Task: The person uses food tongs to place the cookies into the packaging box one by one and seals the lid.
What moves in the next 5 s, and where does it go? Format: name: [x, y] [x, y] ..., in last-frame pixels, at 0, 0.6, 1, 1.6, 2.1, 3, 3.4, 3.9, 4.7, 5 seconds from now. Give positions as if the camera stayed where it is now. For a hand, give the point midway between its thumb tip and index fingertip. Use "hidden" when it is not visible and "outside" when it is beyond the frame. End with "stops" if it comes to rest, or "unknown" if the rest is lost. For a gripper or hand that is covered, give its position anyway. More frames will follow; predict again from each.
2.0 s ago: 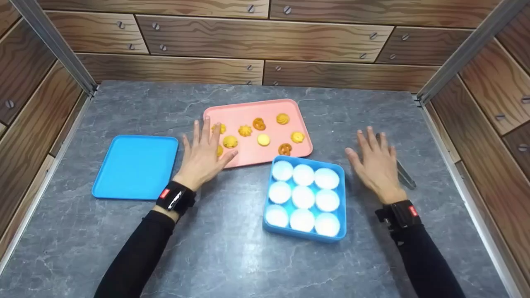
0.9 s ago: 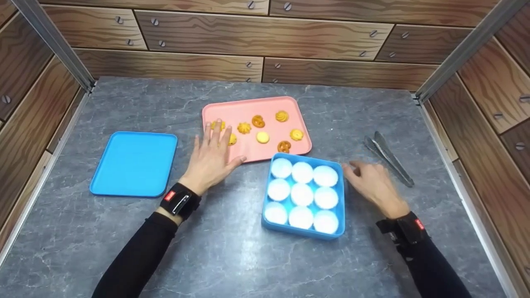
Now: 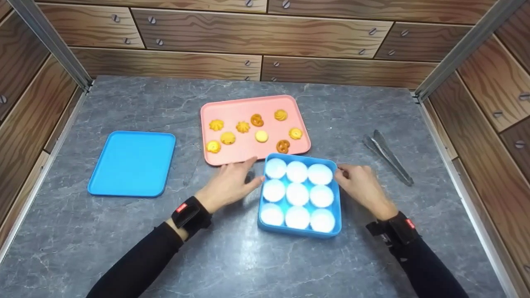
blue box with white paper cups: [299, 195] [291, 192] [289, 187] stops
metal food tongs: [389, 157] [389, 157] [389, 157] [389, 157] [389, 157] [385, 152] [384, 143] [340, 130] [310, 128] [309, 126]
right hand: [343, 177] [334, 174] [328, 167] [327, 165] [361, 147] [393, 169] [393, 157] [352, 144] [328, 141] [327, 137]

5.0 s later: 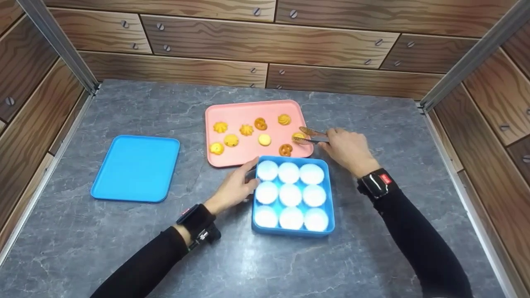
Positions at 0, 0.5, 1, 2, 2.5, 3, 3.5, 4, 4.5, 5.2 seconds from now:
metal food tongs: [318, 138] [317, 137] [312, 141] [313, 146] [312, 146] [313, 146] [317, 142] [315, 141] [298, 155] [289, 164]
round yellow ring cookie: [298, 138] [298, 138] [295, 139] [293, 145] [293, 145] [294, 145] [295, 141] [292, 139] [276, 154] [270, 163]
right hand: [331, 146] [329, 146] [325, 149] [325, 152] [324, 151] [326, 151] [330, 149] [328, 149] [315, 162] [305, 171]

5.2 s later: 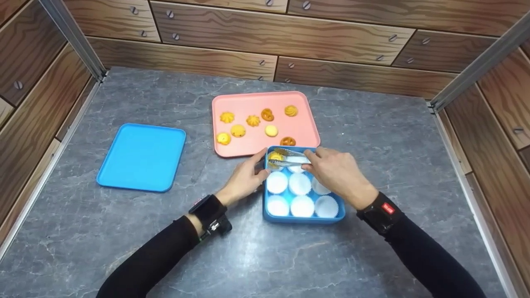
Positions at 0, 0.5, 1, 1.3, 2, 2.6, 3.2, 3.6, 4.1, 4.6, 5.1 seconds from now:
metal food tongs: [296, 159] [294, 161] [298, 156] [310, 141] [309, 136] [313, 131] [316, 136] [311, 131] [311, 133] [312, 133] [319, 132]
brown pretzel cookie: [287, 142] [287, 142] [287, 142] [287, 142] [287, 142] [293, 137] [292, 136] [290, 133] [290, 133] [291, 132] [298, 128]
right hand: [312, 166] [307, 164] [316, 161] [323, 147] [322, 145] [323, 139] [328, 143] [322, 138] [321, 140] [320, 140] [330, 141]

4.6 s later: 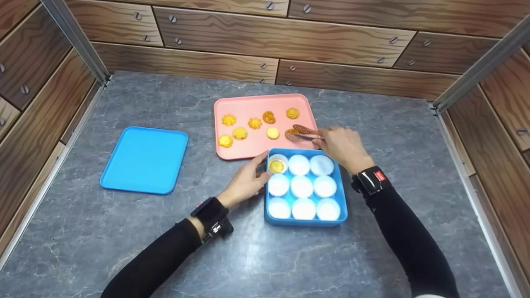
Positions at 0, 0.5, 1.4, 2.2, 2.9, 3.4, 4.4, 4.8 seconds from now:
metal food tongs: [313, 135] [321, 134] [326, 151] [323, 164] [319, 164] [320, 164] [295, 129] [279, 122]
brown pretzel cookie: [292, 134] [299, 130] [303, 148] [301, 161] [299, 162] [298, 167] stops
right hand: [322, 143] [332, 143] [341, 160] [337, 172] [332, 172] [334, 169] [308, 139] [291, 131]

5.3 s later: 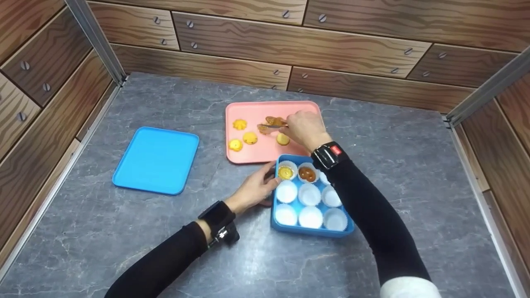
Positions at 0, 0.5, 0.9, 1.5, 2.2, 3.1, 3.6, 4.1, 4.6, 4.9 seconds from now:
metal food tongs: [281, 125] [280, 126] [289, 132] [302, 134] [340, 157] [351, 177] [349, 177] [345, 178] [348, 175] [343, 162]
yellow star-shaped cookie: [264, 129] [264, 127] [272, 132] [283, 132] [318, 150] [332, 171] [332, 174] [331, 175] stops
right hand: [294, 135] [293, 137] [300, 140] [315, 145] [353, 168] [367, 187] [363, 186] [359, 185] [361, 182] [357, 170]

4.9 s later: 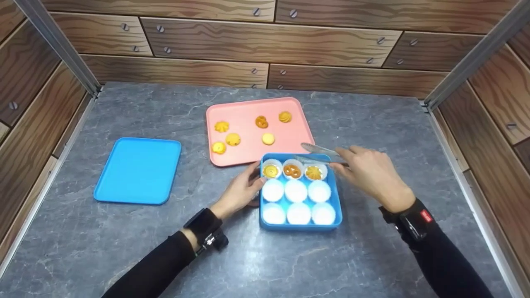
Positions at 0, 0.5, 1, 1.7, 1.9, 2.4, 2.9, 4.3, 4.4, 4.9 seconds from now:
metal food tongs: [325, 156] [319, 135] [311, 123] [303, 115] [301, 114] [298, 114] [295, 114] [307, 123] [307, 122] [308, 127]
right hand: [339, 163] [331, 143] [324, 134] [316, 124] [313, 123] [309, 122] [308, 123] [318, 132] stops

